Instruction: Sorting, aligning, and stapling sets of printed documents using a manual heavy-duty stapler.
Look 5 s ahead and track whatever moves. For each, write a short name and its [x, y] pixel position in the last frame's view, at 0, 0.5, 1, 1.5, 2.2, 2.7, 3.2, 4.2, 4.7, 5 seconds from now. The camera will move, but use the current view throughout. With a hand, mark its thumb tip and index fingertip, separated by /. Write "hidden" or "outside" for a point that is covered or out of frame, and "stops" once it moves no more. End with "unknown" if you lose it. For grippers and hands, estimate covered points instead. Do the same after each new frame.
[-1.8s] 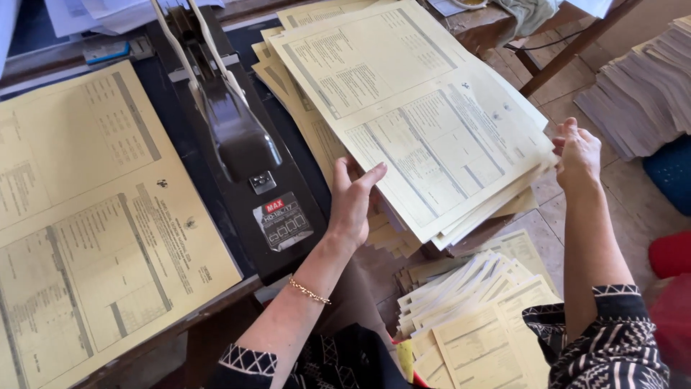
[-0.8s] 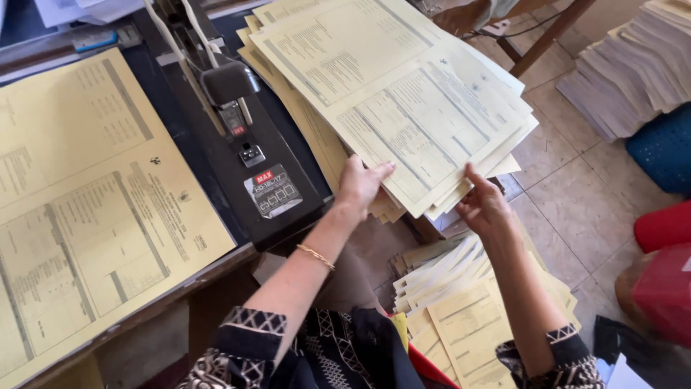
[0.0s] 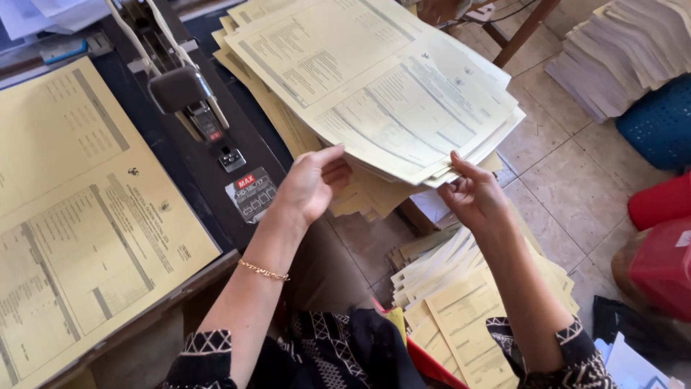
stack of yellow booklets: [369, 84] [368, 67] [369, 80] [395, 137] [545, 240] outside [511, 303] [569, 261] stops
fanned stack of yellow booklets: [286, 124] [286, 124] [286, 124] [286, 124] [286, 124] [286, 124] [286, 124] [366, 78] [378, 93] [398, 138]
left hand: [350, 144]/[345, 150] [360, 115]/[338, 145] [366, 125]/[353, 144] [386, 196]/[363, 182] [414, 300]/[416, 256] [585, 262]/[602, 237] [478, 258]/[486, 241] [307, 223]/[305, 192] [323, 107]/[334, 117] [359, 179]/[364, 181]
right hand: [450, 153]/[455, 166] [461, 136]/[463, 144] [447, 158]/[448, 163] [494, 211]/[483, 212] [556, 266]/[551, 248] outside [495, 348]/[523, 335] [434, 144]/[425, 140] [444, 161]/[444, 158] [479, 254]/[455, 247]

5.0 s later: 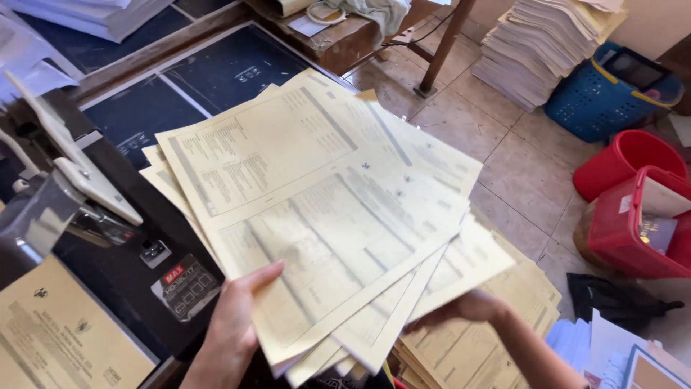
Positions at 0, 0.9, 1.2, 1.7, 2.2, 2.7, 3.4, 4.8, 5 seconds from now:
fanned stack of yellow booklets: [318, 211] [309, 214] [299, 216] [518, 243] [490, 314] [491, 309] [491, 309] hidden hidden
left hand: [285, 264]/[295, 259] [261, 274]/[261, 248] [260, 300]/[245, 274] [484, 278]/[471, 248] [427, 291]/[425, 263] [315, 325]/[323, 294] unknown
right hand: [431, 304]/[410, 297] [453, 185]/[436, 194] [433, 229]/[418, 214] [599, 331]/[611, 324] outside/[544, 372] [445, 346]/[437, 327] [119, 331]/[96, 309] [84, 326]/[60, 317] [89, 325]/[62, 317]

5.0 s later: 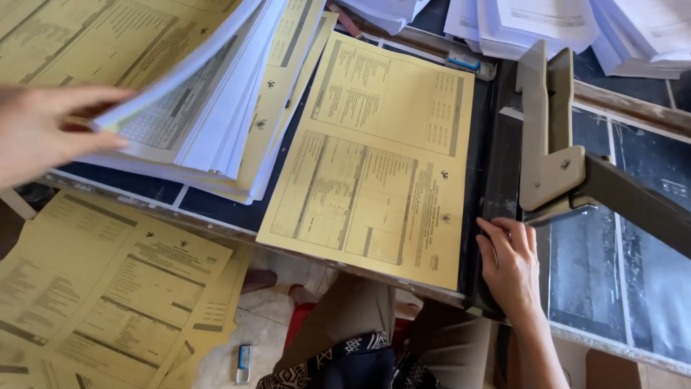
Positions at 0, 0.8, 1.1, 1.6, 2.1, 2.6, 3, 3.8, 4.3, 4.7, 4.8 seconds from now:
thick batch of yellow and white documents: [97, 43] [94, 25] [110, 37] [76, 26] [100, 10] [100, 13] [101, 12] [107, 14] [107, 10] [112, 6] [112, 5]
left hand: [120, 151]/[136, 91] [83, 93]/[108, 45] [123, 119]/[193, 104] [116, 149]/[146, 96] [122, 157]/[143, 95] [123, 157]/[146, 94] [118, 142]/[159, 101] [138, 164]/[157, 123] [134, 157]/[155, 122] stops
right hand: [482, 238]/[482, 219] [478, 239]/[475, 223] [326, 230]/[311, 219] [236, 203]/[221, 199] [176, 163]/[168, 147] [170, 147]/[174, 155] [169, 147]/[180, 159] [169, 143]/[176, 152] [177, 148]/[182, 159] [151, 150]/[170, 155] [146, 149]/[169, 155]

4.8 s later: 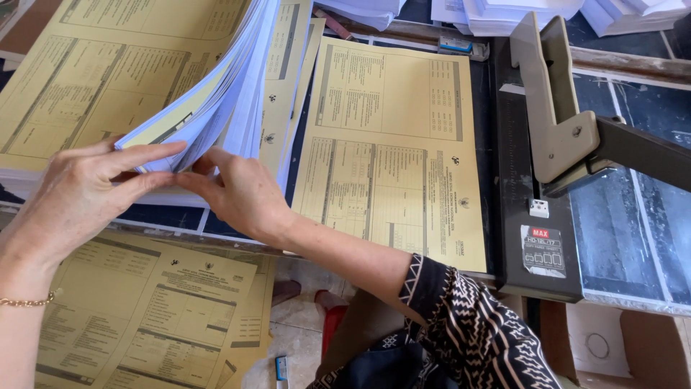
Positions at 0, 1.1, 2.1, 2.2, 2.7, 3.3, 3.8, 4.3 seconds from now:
left hand: [164, 188]/[178, 147] [178, 186]/[189, 148] [161, 179]/[167, 136] [161, 180]/[168, 136] [162, 180]/[170, 137] [164, 175]/[172, 136] [157, 164]/[164, 123] [166, 158]/[166, 131]
right hand: [179, 177]/[197, 180] [263, 173]/[254, 164] [214, 174]/[217, 184] [216, 176]/[219, 186] [216, 175]/[218, 183] [212, 174]/[217, 182] [221, 178]/[226, 173] [184, 72]/[189, 122]

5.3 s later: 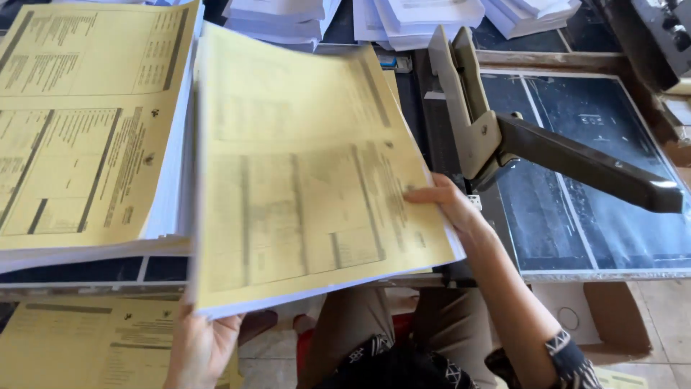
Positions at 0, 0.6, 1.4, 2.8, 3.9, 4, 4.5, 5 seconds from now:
thick batch of yellow and white documents: [313, 168] [337, 161] [360, 169] stops
yellow-covered document set: hidden hidden [337, 156] [341, 156] [345, 158] [345, 158] [343, 159] [342, 176]
left hand: [216, 291]/[217, 256] [241, 261]/[222, 231] [384, 287]/[381, 245] [416, 232]/[398, 229] [402, 231]/[395, 237] [403, 232]/[395, 237] [391, 230]/[385, 245] [412, 260]/[401, 261]
right hand: [404, 201]/[393, 191] [396, 207]/[394, 191] [449, 259]/[442, 245] [409, 240]/[404, 240] [409, 239]/[403, 239] [407, 240]/[403, 238] [405, 244]/[404, 239] [419, 172]/[409, 176]

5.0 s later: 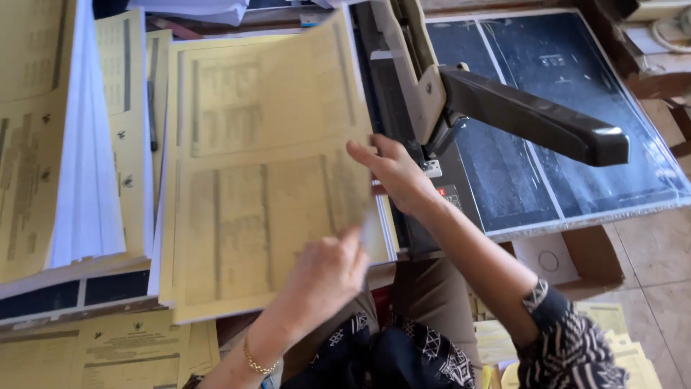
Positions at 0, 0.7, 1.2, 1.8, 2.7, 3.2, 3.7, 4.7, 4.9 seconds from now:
yellow-covered document set: [270, 168] [193, 103] [258, 181] [215, 153] [330, 204] [310, 213] [282, 220] [387, 185] [382, 183]
left hand: [360, 248]/[349, 251] [60, 171]/[57, 168] [161, 202]/[132, 164] [97, 200]/[78, 173] [253, 218]/[250, 202] [246, 222]/[229, 225] [212, 218]/[197, 206] [311, 183]/[304, 168] [320, 183]/[285, 134]
right hand: [356, 150]/[350, 155] [366, 80]/[361, 31] [357, 148]/[354, 123] [369, 147]/[377, 138] [429, 245]/[417, 226] [419, 256]/[406, 248] [399, 254]/[373, 270] [475, 173]/[475, 155] [477, 177]/[476, 143]

